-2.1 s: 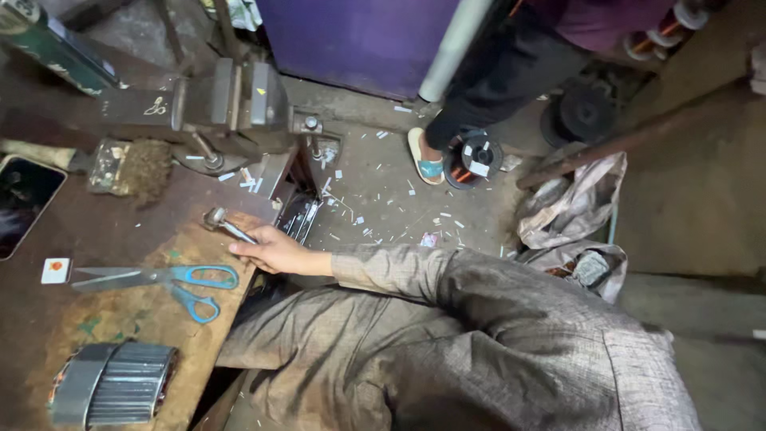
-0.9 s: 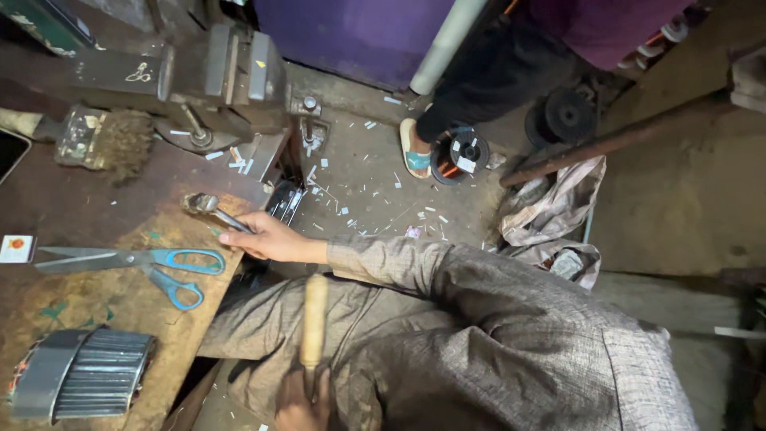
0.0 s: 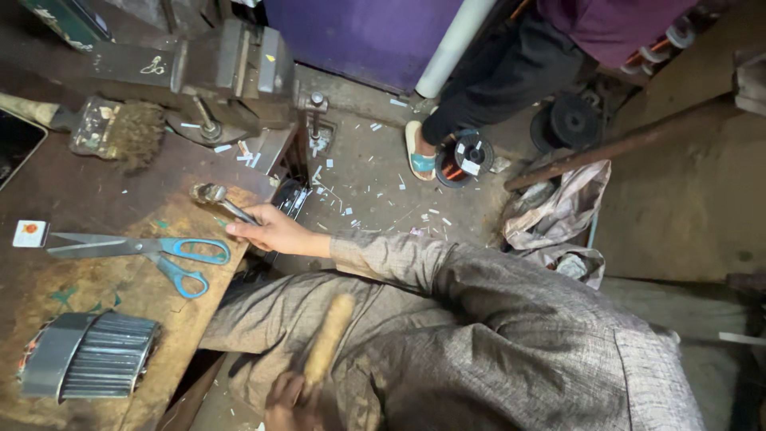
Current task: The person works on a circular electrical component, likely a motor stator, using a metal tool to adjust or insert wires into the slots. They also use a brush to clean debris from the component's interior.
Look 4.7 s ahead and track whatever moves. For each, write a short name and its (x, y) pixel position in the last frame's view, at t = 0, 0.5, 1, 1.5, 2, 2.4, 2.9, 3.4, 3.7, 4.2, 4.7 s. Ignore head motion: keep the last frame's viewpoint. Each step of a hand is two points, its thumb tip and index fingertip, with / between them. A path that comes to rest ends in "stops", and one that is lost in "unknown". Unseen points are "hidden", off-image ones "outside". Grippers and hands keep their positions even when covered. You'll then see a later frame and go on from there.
small metal hammer: (226, 205) (226, 205) (226, 205) (225, 205) (266, 185) (219, 221) (222, 210) stops
wooden-handled metal file: (321, 356) (324, 361) (322, 361) (311, 352) (322, 351) (314, 367) (294, 352) (310, 362) (306, 356) (306, 355) (270, 364)
left hand: (320, 386)/(305, 380) (331, 390)/(318, 394) (329, 385)/(312, 379) (321, 380)/(305, 380) (317, 388)/(305, 370) (299, 390)/(289, 377) (290, 375)/(275, 356) (288, 374)/(289, 357) (287, 366)/(286, 349) (292, 371)/(282, 343) outside/(307, 402)
right hand: (230, 230)/(244, 242) (229, 230)/(244, 242) (230, 229)/(243, 241) (228, 228)/(235, 238) (268, 206)/(276, 212) (220, 247)/(233, 258) (225, 232)/(239, 243) (226, 233)/(240, 245) (226, 233)/(239, 245) (226, 233)/(240, 245) (225, 233)/(235, 240)

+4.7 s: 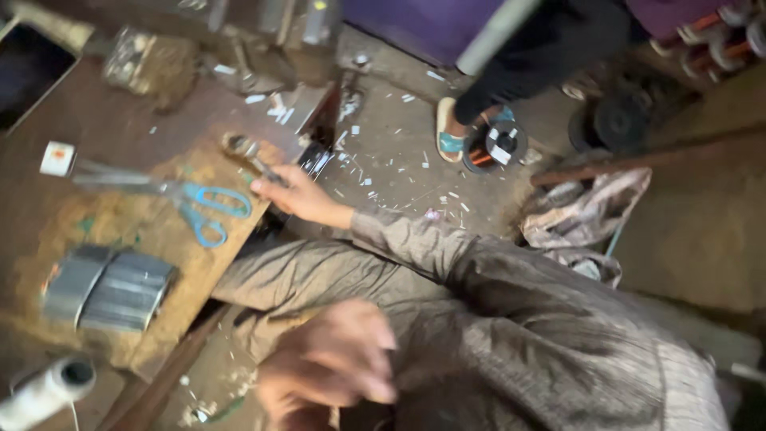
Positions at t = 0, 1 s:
left hand: (327, 428)/(339, 373) (544, 298)/(532, 270)

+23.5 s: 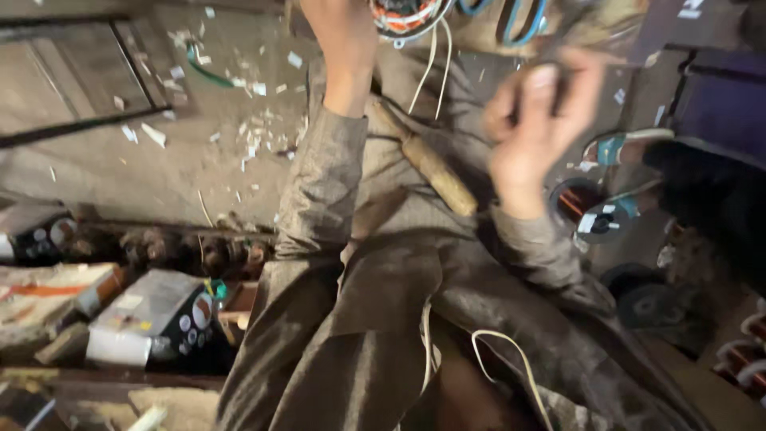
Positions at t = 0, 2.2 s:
small metal hammer: (560, 38) (617, 43)
right hand: (534, 67)/(539, 60) (459, 51)/(446, 63)

